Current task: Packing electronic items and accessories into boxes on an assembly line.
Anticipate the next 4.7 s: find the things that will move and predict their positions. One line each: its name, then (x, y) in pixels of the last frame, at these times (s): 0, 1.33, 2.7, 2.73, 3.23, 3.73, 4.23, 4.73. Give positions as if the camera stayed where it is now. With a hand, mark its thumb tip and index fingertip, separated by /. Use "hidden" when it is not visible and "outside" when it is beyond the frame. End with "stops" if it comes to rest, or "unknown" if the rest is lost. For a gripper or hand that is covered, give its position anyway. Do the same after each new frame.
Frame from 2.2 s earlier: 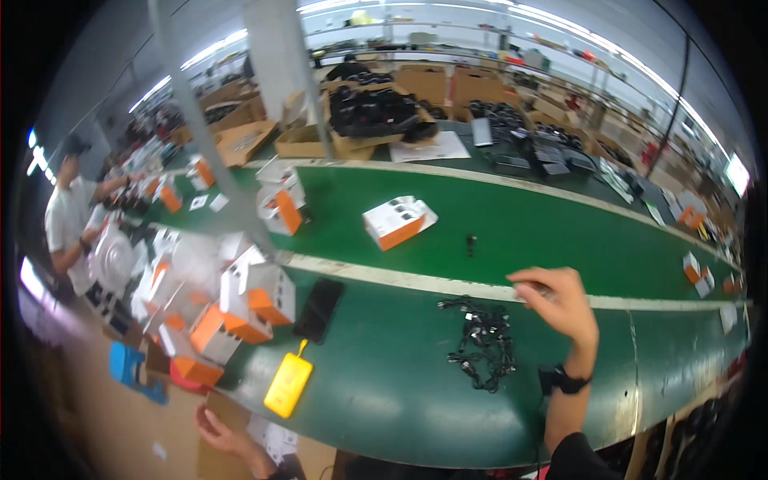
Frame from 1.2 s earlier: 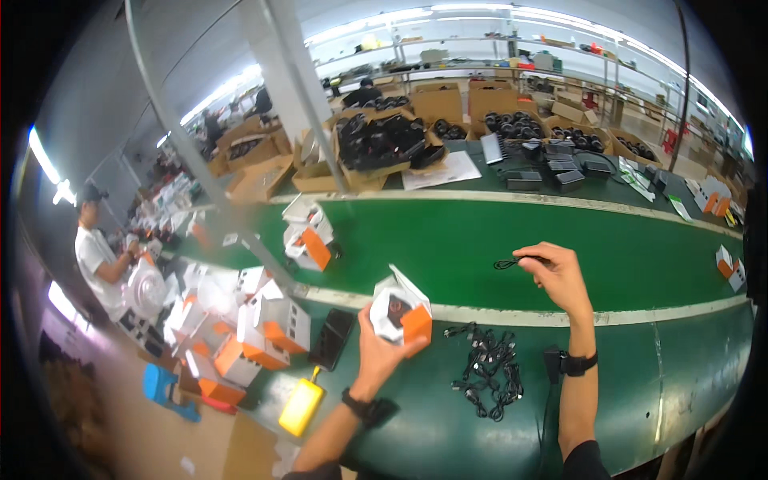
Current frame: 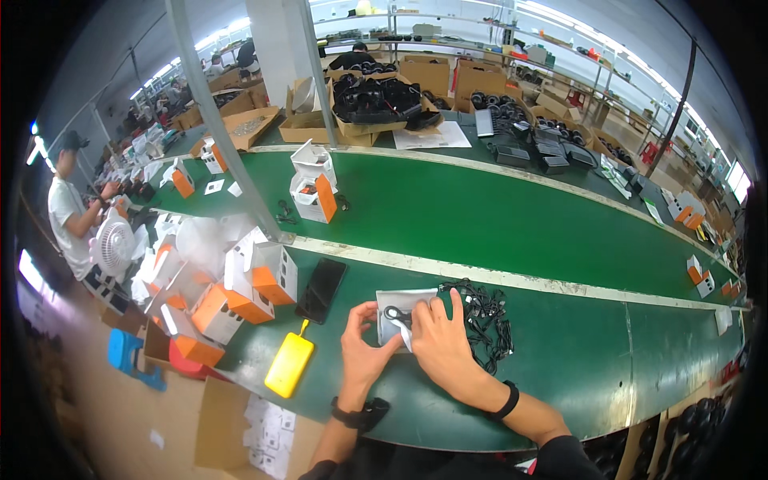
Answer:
white and orange product box: (403, 319) (403, 315) (416, 314) (415, 311) (416, 321) (421, 319) (436, 316) (440, 297)
left hand: (407, 335)/(379, 304) (394, 312)/(383, 293) (397, 333)/(387, 301) (395, 332)/(385, 301) (393, 326)/(394, 307) (397, 342)/(404, 322) (392, 353)/(402, 333) (384, 294)/(376, 260)
right hand: (424, 335)/(424, 316) (422, 348)/(415, 328) (405, 348)/(401, 312) (403, 347)/(400, 311) (415, 347)/(426, 317) (418, 342)/(412, 324) (417, 352)/(412, 333) (436, 325)/(442, 299)

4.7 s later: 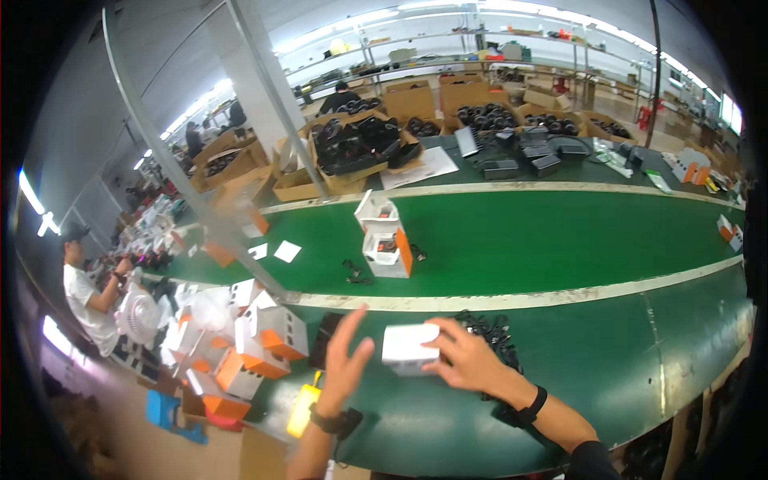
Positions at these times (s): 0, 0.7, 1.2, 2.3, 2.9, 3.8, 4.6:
white and orange product box: (410, 348) (555, 250) stops
white and orange product box: (389, 253) (435, 253) (390, 380) (374, 367) (375, 380) (393, 373) (577, 254)
coiled black USB cable: hidden hidden (513, 322) (396, 372) hidden hidden hidden
left hand: (379, 342)/(369, 311) (433, 276)/(413, 251) (398, 394)/(375, 358) (378, 369)/(384, 352) (396, 377)/(392, 359) (380, 397)/(390, 381) (471, 281)/(442, 230)
right hand: (435, 364)/(435, 339) (518, 324)/(513, 310) (526, 320)/(525, 314) (405, 393)/(402, 370) (406, 393)/(416, 373) (416, 400)/(407, 381) (561, 273)/(572, 249)

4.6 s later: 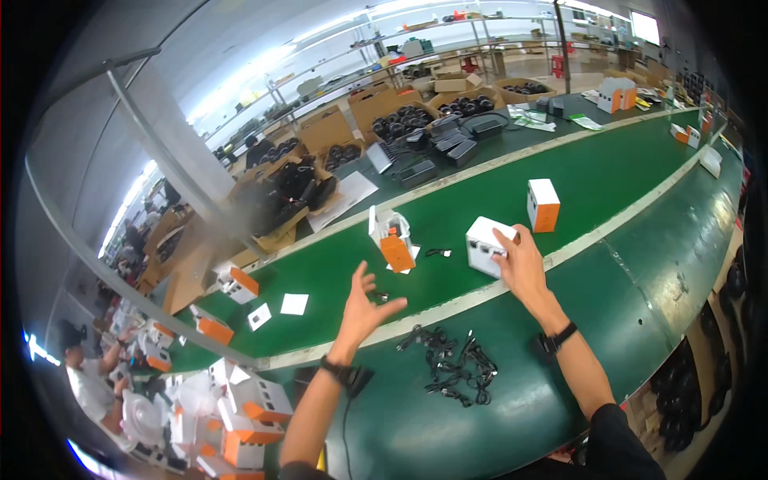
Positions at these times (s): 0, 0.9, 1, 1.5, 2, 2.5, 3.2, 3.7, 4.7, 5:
white and orange product box: (392, 239) (358, 424) (362, 420) (361, 420) (346, 418) (359, 430) (360, 407) (517, 206) (552, 199) (552, 199)
coiled black USB cable: (438, 253) (438, 253) (442, 259) (319, 473) hidden hidden hidden hidden hidden hidden
white printed leaflet: (410, 254) (410, 254) (410, 254) (410, 254) (410, 254) (410, 254) (410, 254) (410, 254) (410, 272) (404, 266)
white printed leaflet: (259, 317) (259, 317) (259, 317) (259, 317) (259, 317) (259, 317) (259, 317) (259, 317) (312, 306) (346, 282)
left hand: (407, 302)/(365, 264) (374, 445)/(322, 410) (378, 437)/(320, 407) (359, 418)/(327, 409) (351, 432)/(338, 415) (376, 441)/(361, 425) (352, 429)/(354, 404) (446, 299)/(439, 274) (321, 311)/(312, 293) (361, 285)/(361, 275)
right hand: (497, 259)/(500, 232) (458, 256)/(455, 239) (463, 255)/(458, 240) (387, 440)/(373, 435) (376, 424)/(352, 416) (394, 440)/(386, 422) (390, 426)/(373, 407) (509, 221)/(513, 201) (435, 280)/(430, 250) (434, 279)/(433, 268)

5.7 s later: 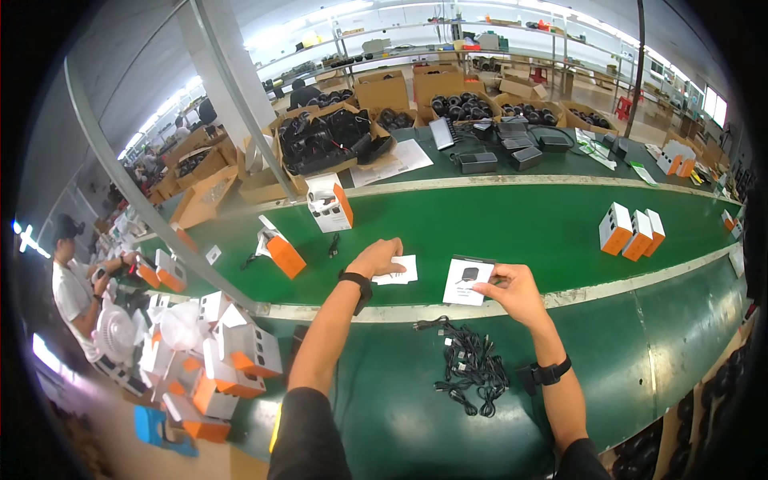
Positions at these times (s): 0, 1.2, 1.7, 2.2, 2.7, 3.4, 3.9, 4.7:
white and orange product box: (330, 204) (330, 204) (330, 204) (361, 201) (386, 338) (354, 408) (350, 411) (377, 421)
coiled black USB cable: hidden hidden hidden (449, 334) (487, 320) (364, 395) hidden hidden
left hand: (407, 274)/(402, 256) outside (350, 357)/(331, 322) (369, 213)/(351, 192) (381, 351)/(359, 327) (379, 397)/(354, 376) (371, 390)/(363, 372) (382, 424)/(389, 408)
right hand: (478, 286)/(480, 278) (455, 397)/(448, 379) (485, 313)/(481, 297) (460, 341)/(458, 332) (492, 312)/(497, 306) (382, 402)/(374, 390) (391, 403)/(383, 386) (405, 416)/(402, 398)

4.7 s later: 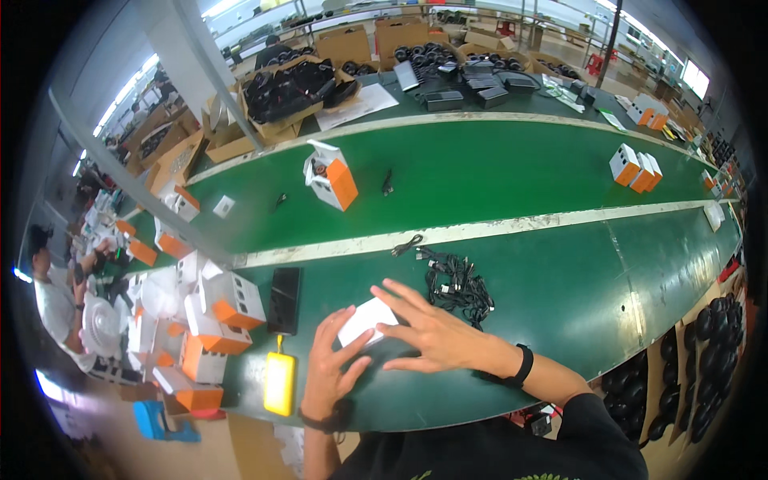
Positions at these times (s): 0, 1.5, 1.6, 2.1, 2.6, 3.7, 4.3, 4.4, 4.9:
white and orange product box: (367, 325) (582, 155) stops
white and orange product box: (330, 178) (343, 341) (350, 339) (344, 335) (362, 348) (432, 198) (583, 175) stops
coiled black USB cable: (388, 184) (424, 284) (379, 357) (351, 332) hidden hidden hidden hidden hidden
white printed leaflet: (223, 206) (223, 206) (223, 206) (223, 206) (223, 206) (223, 206) (282, 180) (303, 176) (283, 479)
left hand: (372, 355)/(376, 336) (369, 338)/(341, 313) (375, 334)/(350, 311) (363, 347)/(344, 316) (376, 360)/(373, 340) (302, 209)/(290, 202) (283, 204)/(278, 203) (292, 205)/(287, 205) (292, 474)/(296, 470)
right hand: (394, 341)/(389, 321) (419, 273)/(418, 264) (409, 349)/(401, 346) (386, 345)/(370, 332) (402, 362)/(399, 348) (448, 215)/(463, 190) (514, 241)/(519, 230) (514, 241)/(519, 231) (547, 219)/(544, 213)

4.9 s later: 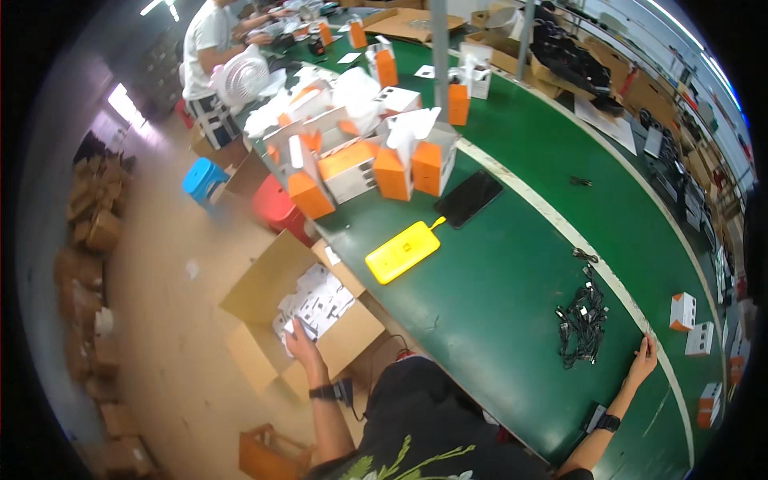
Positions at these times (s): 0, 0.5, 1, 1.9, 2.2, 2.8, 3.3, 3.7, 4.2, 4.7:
white and orange product box: (457, 100) (457, 100) (457, 100) (525, 229) (535, 285) (552, 290) (540, 295) (529, 311) stops
coiled black USB cable: (581, 181) (581, 181) (581, 181) (581, 181) (599, 215) (594, 290) (552, 299) hidden hidden hidden
left hand: (297, 326)/(301, 325) (269, 298)/(268, 301) (490, 203)/(469, 160) (522, 265)/(504, 195) (507, 322)/(496, 243) (545, 302)/(549, 247) (526, 307)/(530, 261) (527, 305)/(536, 287) (507, 327)/(531, 315) (500, 323)/(525, 319)
right hand: (645, 337)/(646, 332) (638, 338)/(639, 332) (632, 349)/(634, 344) (602, 226)/(604, 199) (598, 230)/(593, 214) (562, 325)/(573, 303) (539, 324)/(544, 307) (529, 346)/(553, 328) (534, 345)/(547, 323) (537, 345)/(547, 328)

